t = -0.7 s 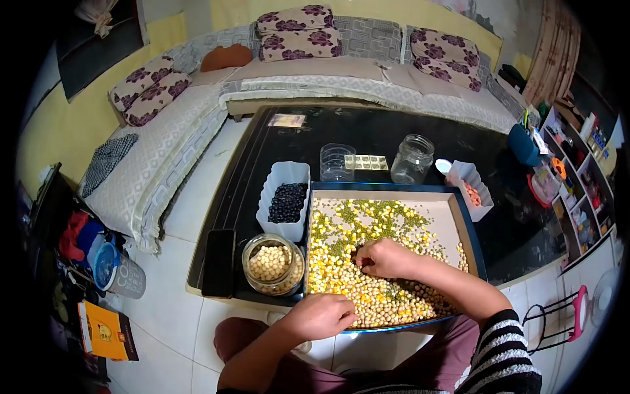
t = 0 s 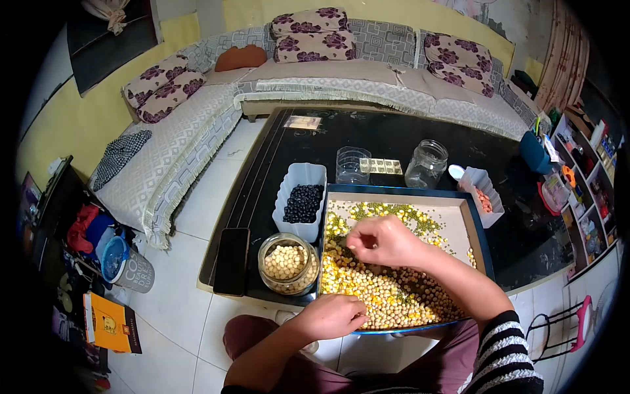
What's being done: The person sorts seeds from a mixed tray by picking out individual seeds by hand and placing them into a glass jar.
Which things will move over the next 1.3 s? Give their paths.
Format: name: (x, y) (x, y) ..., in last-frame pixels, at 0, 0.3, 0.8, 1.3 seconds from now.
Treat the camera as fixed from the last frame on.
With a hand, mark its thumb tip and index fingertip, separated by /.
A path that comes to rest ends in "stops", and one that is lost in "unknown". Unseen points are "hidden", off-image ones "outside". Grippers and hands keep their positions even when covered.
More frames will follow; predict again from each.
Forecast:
small pale soybean: (348, 247) (290, 247) hidden hidden
right hand: (357, 249)/(354, 246) (307, 247)/(304, 241) (387, 271)/(383, 265) (390, 262)/(386, 257)

